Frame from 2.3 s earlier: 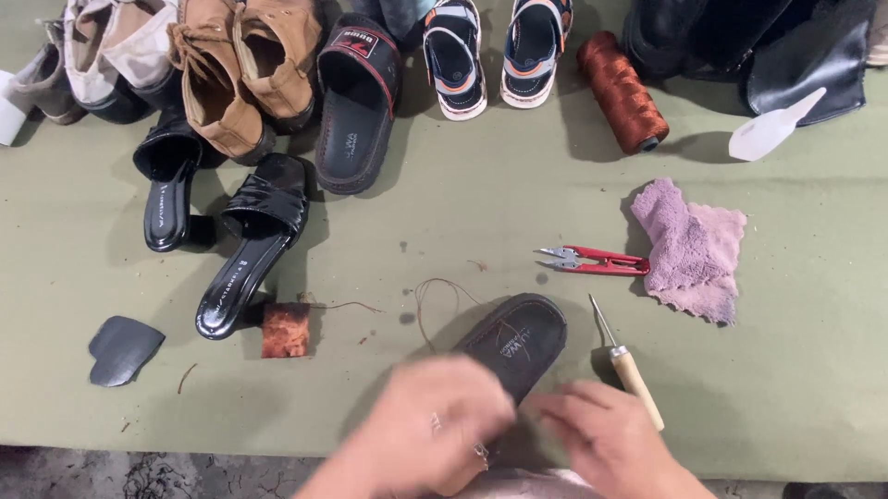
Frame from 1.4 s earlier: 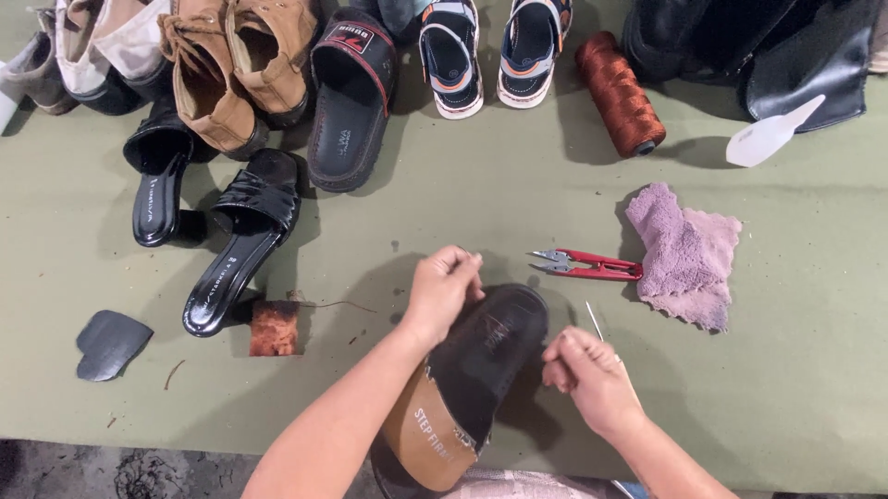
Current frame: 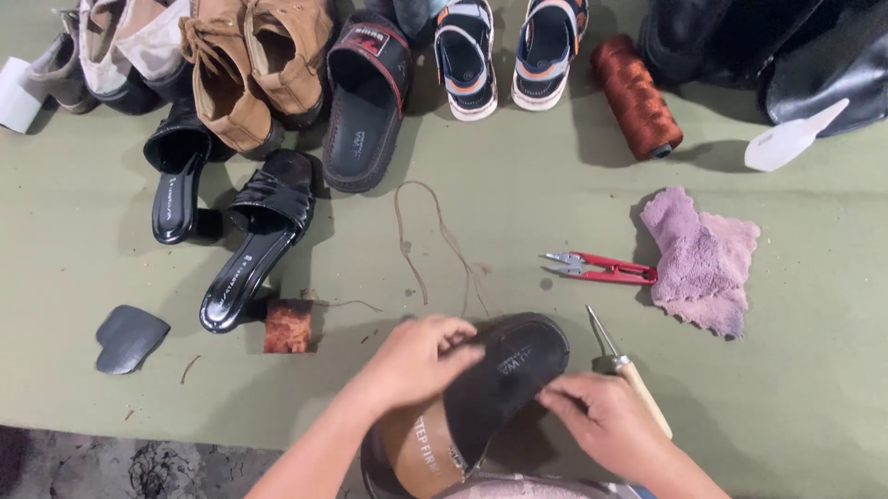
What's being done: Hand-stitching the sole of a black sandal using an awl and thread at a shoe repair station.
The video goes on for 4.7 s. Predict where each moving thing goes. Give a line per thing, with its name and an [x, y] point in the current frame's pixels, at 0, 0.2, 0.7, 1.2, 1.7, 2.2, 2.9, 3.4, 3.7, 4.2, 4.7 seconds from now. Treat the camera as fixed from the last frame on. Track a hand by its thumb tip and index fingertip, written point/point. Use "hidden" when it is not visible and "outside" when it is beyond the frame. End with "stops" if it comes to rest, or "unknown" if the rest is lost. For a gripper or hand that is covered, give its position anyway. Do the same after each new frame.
wooden-handled awl: [629, 371] [629, 371] [629, 371] [629, 371] [629, 371] [629, 371] [573, 383] [560, 382] stops
left hand: [481, 351]/[478, 337] [505, 318]/[495, 337] [499, 299]/[500, 316] [484, 288]/[483, 308] [480, 288]/[477, 308] [483, 285]/[482, 300] [495, 343]/[497, 333] [492, 342]/[494, 340] stops
right hand: [542, 396]/[543, 406] [550, 374]/[551, 384] [549, 372]/[556, 391] [543, 359]/[581, 385] [543, 358]/[581, 385] [717, 393]/[712, 388] [589, 414]/[581, 379] [576, 416]/[563, 370] [577, 409]/[565, 364] [575, 416]/[559, 368] [575, 411]/[556, 366]

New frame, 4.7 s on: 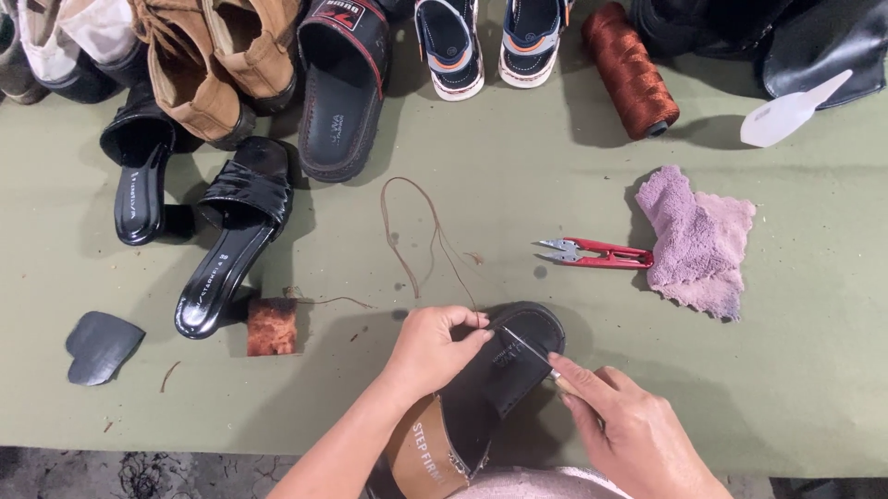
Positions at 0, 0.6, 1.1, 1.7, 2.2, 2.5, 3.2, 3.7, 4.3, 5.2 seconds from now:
black sandal with tan strap: [465, 398] [471, 395] [466, 390] [458, 399] [461, 404] [462, 409] [462, 416] [468, 408] stops
wooden-handled awl: [561, 380] [535, 353] [527, 347] [538, 367] [543, 370] [540, 380] [539, 383] [536, 381] [537, 382] [552, 383]
left hand: [485, 332]/[487, 334] [482, 325]/[486, 328] [480, 319]/[483, 322] [504, 292]/[499, 302] [492, 297]/[488, 309] [470, 294]/[467, 310] [518, 361]/[495, 274] [498, 343]/[492, 324] [494, 347]/[492, 318] [501, 316]/[508, 319]
right hand: [574, 400]/[554, 355] [561, 395]/[532, 347] [538, 373]/[519, 336] [545, 381]/[529, 343] [548, 389]/[536, 352] [549, 393]/[533, 356] [543, 387]/[523, 356] [539, 394]/[526, 365] [541, 399]/[534, 360] [555, 403]/[549, 360]

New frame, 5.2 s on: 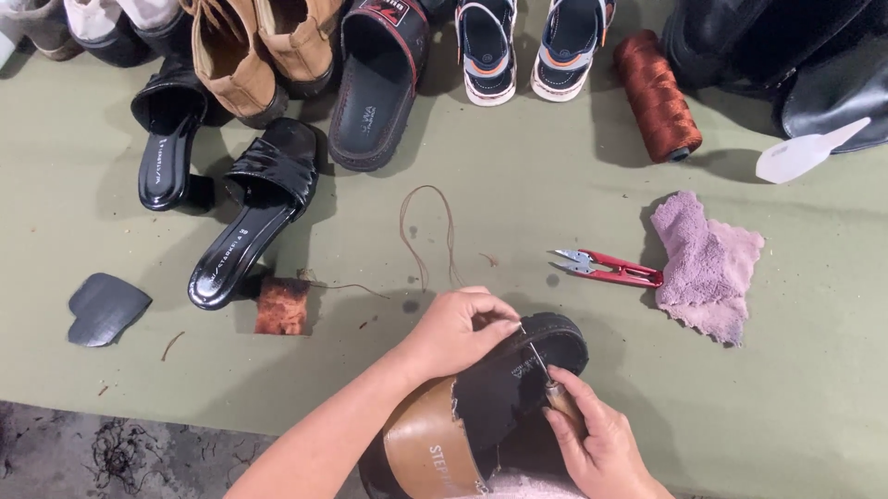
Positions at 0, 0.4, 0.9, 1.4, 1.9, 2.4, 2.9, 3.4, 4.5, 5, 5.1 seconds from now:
wooden-handled awl: [556, 394] [556, 392] [553, 389] [548, 385] [548, 384] [542, 388] [543, 392] [544, 403] [551, 412] [548, 410] [553, 419]
brown stitching thread: [451, 236] [457, 240] [460, 243] [457, 241] [457, 241] [457, 241] [455, 248] [456, 251] stops
left hand: [514, 323]/[519, 326] [508, 324]/[514, 323] [499, 330]/[492, 337] [452, 326]/[473, 299] [513, 343]/[518, 314] [506, 347]/[503, 313] [499, 345]/[496, 319] [498, 340]/[477, 352] [506, 346]/[485, 351] [505, 345]/[476, 361] [505, 345]/[476, 361]
right hand: [555, 415]/[553, 372] [553, 414]/[552, 371] [551, 407]/[547, 368] [549, 399]/[547, 363] [546, 404]/[547, 366] [544, 404]/[529, 370] [548, 407]/[537, 369] [543, 426]/[534, 385] [553, 446]/[547, 397] stops

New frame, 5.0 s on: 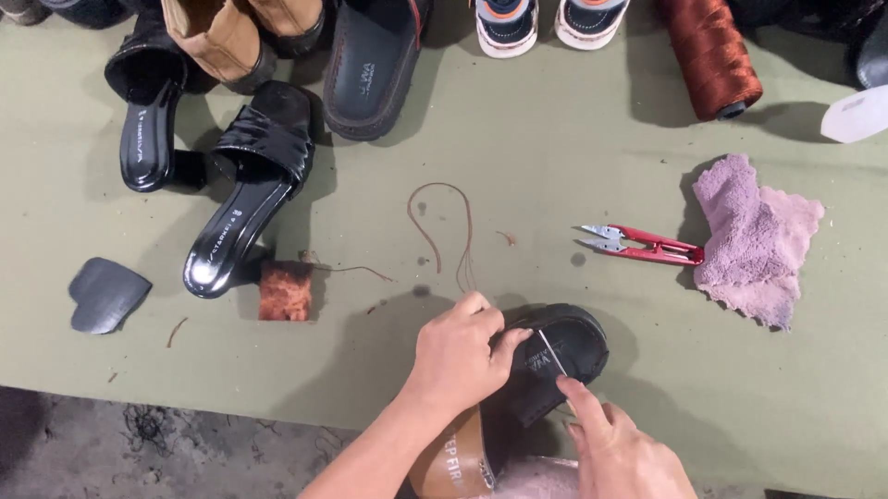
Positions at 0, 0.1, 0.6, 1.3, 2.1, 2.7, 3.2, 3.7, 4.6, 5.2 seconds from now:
black sandal with tan strap: [499, 405] [502, 410] [497, 400] [511, 418] [518, 412] [516, 414] [512, 410] [501, 407] stops
wooden-handled awl: [572, 395] [577, 404] [599, 427] [620, 419] [615, 413] [616, 409] [636, 425] [676, 378] [668, 359] [651, 365]
brown stitching thread: [469, 230] [470, 237] [431, 296] [422, 290] [425, 285] [423, 287] [424, 286] [424, 286] [437, 292] [430, 293]
left hand: [525, 332]/[493, 349] [525, 332]/[493, 349] [514, 326]/[480, 345] [566, 347]/[564, 338] [557, 335]/[559, 341] [556, 339]/[553, 349] [547, 350]/[553, 361] [517, 336]/[550, 349] [572, 312]/[563, 323] [593, 317]/[587, 325]
right hand: [577, 437]/[571, 383] [579, 436]/[571, 385] [605, 456]/[594, 407] [629, 449]/[614, 395] [617, 442]/[602, 389] [616, 436]/[602, 385] [647, 450]/[628, 397] [672, 404]/[666, 355] [662, 391]/[671, 336] [628, 420]/[612, 411]

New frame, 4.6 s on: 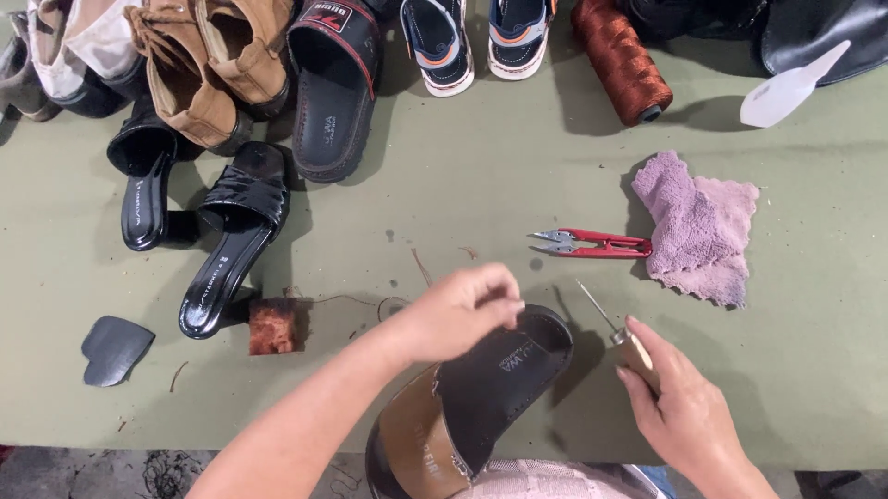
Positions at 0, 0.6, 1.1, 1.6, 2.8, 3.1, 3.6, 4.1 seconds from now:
wooden-handled awl: [629, 347] [596, 348] stops
brown stitching thread: [394, 299] [388, 301] [402, 302] [432, 289] [441, 246] [439, 248] stops
left hand: [517, 305]/[511, 317] [528, 306]/[528, 315] [520, 313]/[506, 329] [496, 280]/[497, 295] [491, 287]/[489, 302] [477, 273]/[474, 289] [467, 269]/[463, 288] [436, 293]/[433, 286]
right hand: [628, 378]/[631, 325] [583, 403]/[570, 396] [553, 409]/[556, 424] [542, 386]/[540, 395] [540, 399]/[536, 400] [520, 394]/[519, 400] [535, 357]/[540, 377] [618, 393]/[621, 394]

